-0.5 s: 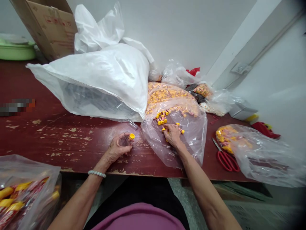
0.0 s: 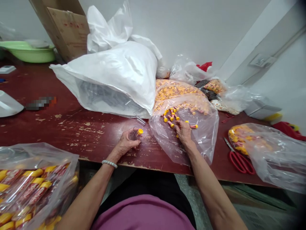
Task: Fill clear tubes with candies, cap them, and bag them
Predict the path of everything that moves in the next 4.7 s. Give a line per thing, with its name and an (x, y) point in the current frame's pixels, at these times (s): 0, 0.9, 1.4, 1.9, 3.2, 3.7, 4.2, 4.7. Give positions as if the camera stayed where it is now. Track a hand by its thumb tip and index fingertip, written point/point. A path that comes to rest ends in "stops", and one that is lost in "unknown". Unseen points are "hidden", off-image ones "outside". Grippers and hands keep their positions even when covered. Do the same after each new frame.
yellow cap: hidden (177, 138) (177, 138) (177, 138) (177, 138) (238, 157) outside hidden
pink candy with yellow top: hidden (153, 127) (137, 133) (135, 134) hidden (137, 131) stops
left hand: (142, 141)/(140, 131) (143, 141)/(139, 131) (141, 142)/(141, 135) (141, 142)/(139, 131) (142, 146)/(142, 137) stops
right hand: (176, 125)/(175, 123) (156, 126)/(156, 122) (139, 135)/(136, 130) (156, 137)/(153, 128) (140, 133)/(137, 128) (174, 136)/(171, 132) outside (249, 151)/(248, 144)

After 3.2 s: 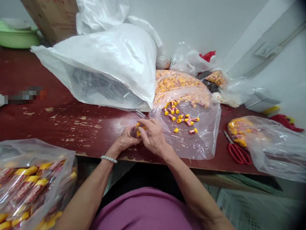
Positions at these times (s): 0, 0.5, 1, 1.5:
yellow cap: (176, 130) (243, 150) outside hidden
right hand: (140, 127)/(137, 121) (175, 130)/(171, 125) outside (250, 144)/(250, 137)

